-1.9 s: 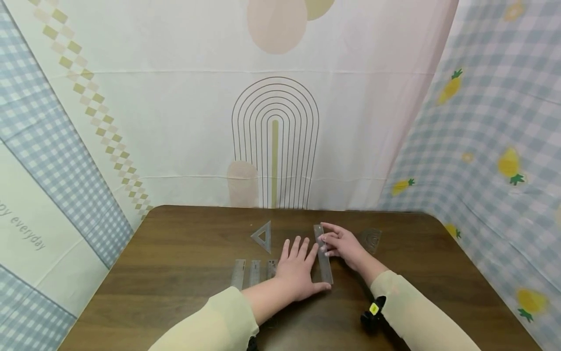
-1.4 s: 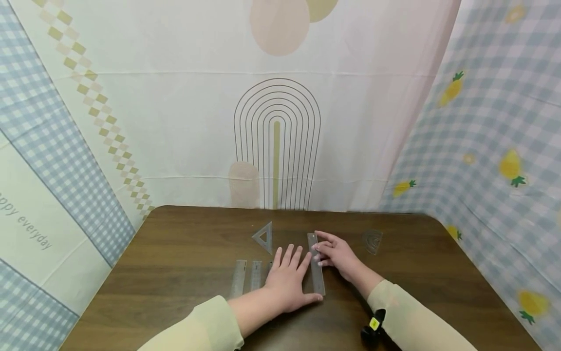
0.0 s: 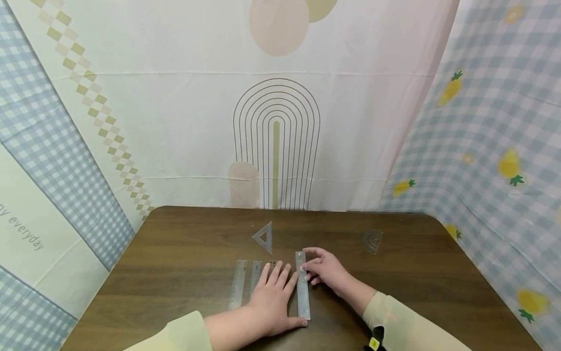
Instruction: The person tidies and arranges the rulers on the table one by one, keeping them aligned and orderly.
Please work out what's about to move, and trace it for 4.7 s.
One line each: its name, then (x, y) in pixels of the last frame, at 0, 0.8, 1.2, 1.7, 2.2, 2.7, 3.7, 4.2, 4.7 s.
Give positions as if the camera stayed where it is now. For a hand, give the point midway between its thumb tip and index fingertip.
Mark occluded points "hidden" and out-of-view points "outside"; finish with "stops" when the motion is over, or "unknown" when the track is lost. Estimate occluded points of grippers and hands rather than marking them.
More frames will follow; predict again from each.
clear straight ruler: (302, 286) (298, 291) (295, 292) stops
right hand: (305, 257) (298, 263) stops

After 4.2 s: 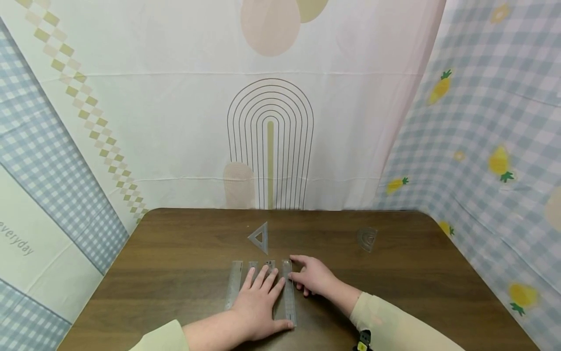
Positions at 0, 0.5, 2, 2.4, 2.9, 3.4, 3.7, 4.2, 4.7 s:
left hand: (292, 300) (289, 291) (258, 241) stops
right hand: (291, 266) (291, 263) (283, 242) (279, 236) (273, 230) (268, 226) stops

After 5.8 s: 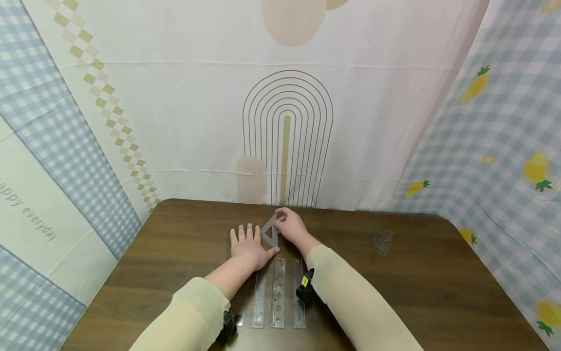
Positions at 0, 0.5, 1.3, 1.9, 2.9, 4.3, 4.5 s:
clear triangular set square: (271, 231) (271, 230) (278, 228) (285, 231) (303, 252) (324, 291) (323, 291)
right hand: (277, 216) (279, 214) (288, 213) (297, 217) (317, 238) (339, 277) (338, 277)

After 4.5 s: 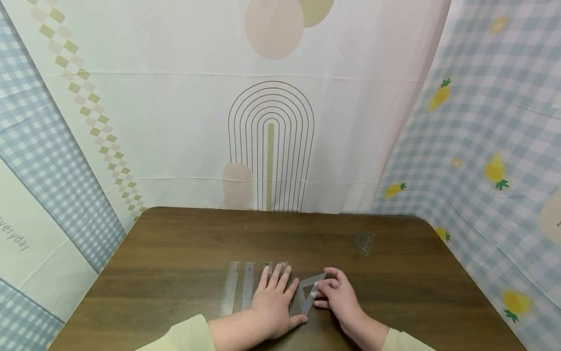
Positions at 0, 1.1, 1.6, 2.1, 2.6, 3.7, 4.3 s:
clear triangular set square: (309, 291) (309, 291) (309, 292) (313, 295) (316, 299) (320, 307) (319, 311)
right hand: (323, 276) (313, 283) (316, 284) (322, 290) (324, 296) (329, 307) (330, 312)

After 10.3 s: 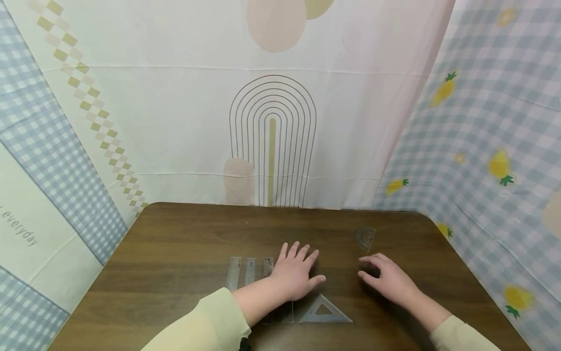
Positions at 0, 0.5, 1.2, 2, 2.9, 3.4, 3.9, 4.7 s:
right hand: (359, 266) (370, 250) (377, 237) (373, 230) (372, 232) (372, 234) (375, 234) (380, 231)

